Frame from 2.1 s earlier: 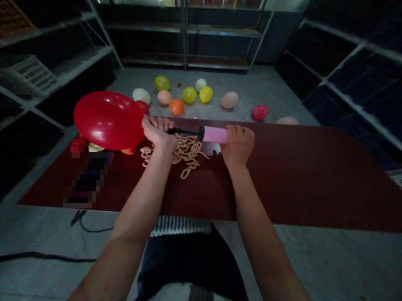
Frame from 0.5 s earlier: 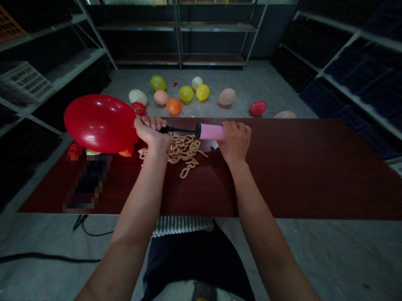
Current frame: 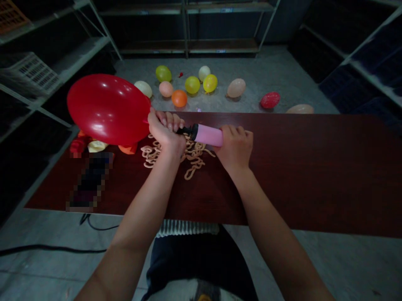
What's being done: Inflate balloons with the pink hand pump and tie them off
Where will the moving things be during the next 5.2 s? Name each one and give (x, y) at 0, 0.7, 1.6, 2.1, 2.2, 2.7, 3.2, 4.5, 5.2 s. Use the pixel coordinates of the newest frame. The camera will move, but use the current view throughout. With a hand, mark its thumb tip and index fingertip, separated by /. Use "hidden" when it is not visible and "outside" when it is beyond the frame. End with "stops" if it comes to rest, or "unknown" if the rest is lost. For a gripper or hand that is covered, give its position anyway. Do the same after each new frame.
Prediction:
large red balloon: (109, 110) (100, 113) (108, 114) (108, 119) (107, 118) (98, 119) (97, 96) hidden outside
pink hand pump: (207, 135) (208, 130) (205, 136) (203, 132) (204, 132) (220, 129) (207, 135) (197, 139) (190, 139)
left hand: (153, 108)/(162, 125) (143, 104)/(153, 122) (155, 109)/(163, 126) (151, 107)/(159, 124) (150, 107)/(159, 124) (144, 106)/(149, 123) (151, 102)/(165, 126) (114, 37)/(132, 75) (119, 53)/(132, 82)
right hand: (218, 140)/(219, 132) (225, 134)/(223, 124) (216, 141)/(217, 133) (218, 137)/(217, 129) (219, 135)/(218, 127) (235, 132)/(234, 123) (216, 140)/(218, 132) (194, 150)/(202, 142) (187, 151)/(196, 138)

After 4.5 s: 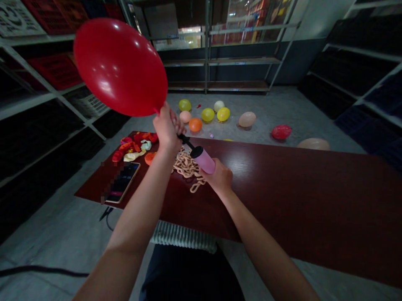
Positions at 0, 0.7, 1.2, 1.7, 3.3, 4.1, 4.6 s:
large red balloon: (121, 68) (116, 99) (70, 23) (189, 58) (183, 52) outside hidden
left hand: (165, 102)/(170, 120) (164, 108)/(169, 123) (150, 57)/(155, 87) (208, 99)/(208, 118) (199, 103)/(202, 119) (189, 33)/(191, 60) unknown

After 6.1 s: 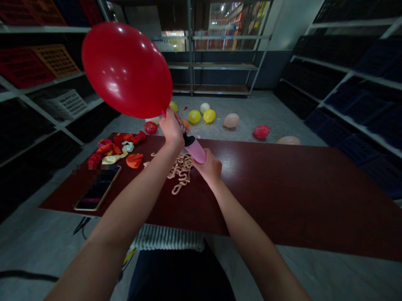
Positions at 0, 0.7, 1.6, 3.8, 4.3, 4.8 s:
large red balloon: (127, 71) outside (167, 22) (107, 79) hidden (158, 39)
pink hand pump: (195, 150) (190, 154) (203, 149) (198, 152) (198, 154) (205, 151)
left hand: (171, 108)/(174, 119) (105, 72)/(109, 92) (190, 105)/(194, 116) (169, 100)/(178, 117) (137, 42)/(151, 73) (184, 107)/(187, 120)

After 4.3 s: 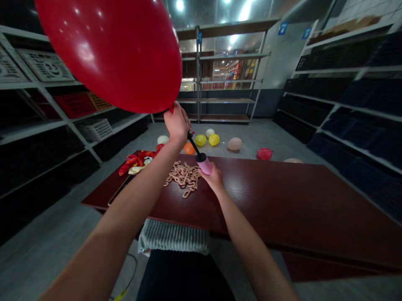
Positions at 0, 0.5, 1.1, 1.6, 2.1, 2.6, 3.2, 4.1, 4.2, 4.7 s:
large red balloon: (112, 50) (182, 97) (132, 146) (130, 123) (127, 145) (129, 147) (132, 147) (128, 145) (122, 152) (121, 160)
pink hand pump: (204, 164) (209, 163) (205, 164) (195, 167) (188, 167) (198, 163) (195, 165) (203, 164) (204, 164) (200, 165)
left hand: (174, 101)/(180, 115) (195, 131)/(197, 140) (157, 139)/(157, 146) (161, 140)/(162, 151) (161, 145)/(161, 155) (152, 146)/(153, 154) (157, 146)/(158, 156) (152, 146)/(155, 155) (148, 145)/(154, 154) (140, 147)/(147, 158)
right hand: (200, 170)/(206, 167) (205, 167)/(212, 166) (212, 170)/(216, 163) (198, 174)/(207, 167) (193, 177)/(196, 166) (211, 162)/(214, 164) (214, 161)/(212, 166) (222, 161)/(219, 165) (223, 161)/(220, 164) (218, 160)/(214, 165)

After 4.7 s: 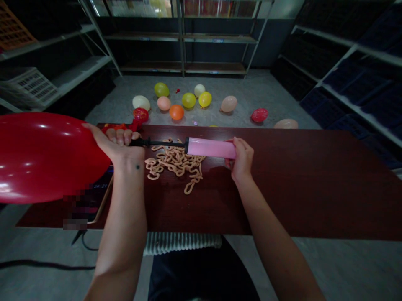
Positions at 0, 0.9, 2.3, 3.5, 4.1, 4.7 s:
large red balloon: (47, 158) (64, 116) (67, 117) (75, 137) (69, 129) (58, 130)
pink hand pump: (205, 147) (192, 150) (191, 149) (213, 148) (195, 148) (226, 147)
left hand: (87, 124)/(111, 143) (127, 120)/(136, 142) (123, 115)/(134, 141) (121, 121)/(129, 142) (123, 117)/(130, 139) (111, 120)/(118, 138)
right hand: (233, 138)/(226, 144) (224, 140)/(215, 147) (221, 142)/(215, 148) (242, 140)/(232, 143) (228, 139)/(219, 144) (260, 137)/(249, 141)

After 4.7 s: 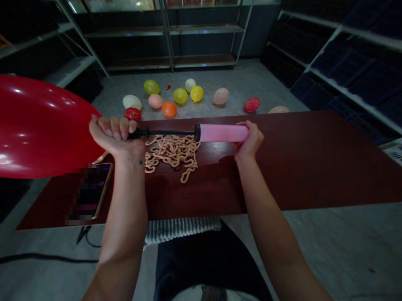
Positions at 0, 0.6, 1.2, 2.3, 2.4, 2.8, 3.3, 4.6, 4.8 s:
large red balloon: (45, 127) (61, 128) (40, 128) (22, 111) (32, 88) outside outside hidden hidden
pink hand pump: (217, 133) (183, 136) (196, 135) (186, 137) (189, 135) (196, 139) (198, 134) stops
left hand: (98, 115)/(108, 133) (110, 114)/(121, 135) (100, 112)/(114, 132) (121, 101)/(131, 123) (126, 91)/(135, 113) (158, 73)/(164, 94) (148, 63)/(152, 75) (154, 19)/(154, 38) outside/(141, 9)
right hand: (249, 120)/(239, 125) (215, 123)/(206, 130) (227, 121)/(215, 128) (209, 133)/(205, 139) (209, 132)/(205, 140) (193, 150)/(198, 133) (198, 145)/(201, 131) (194, 145)/(198, 132) (194, 146)/(198, 134)

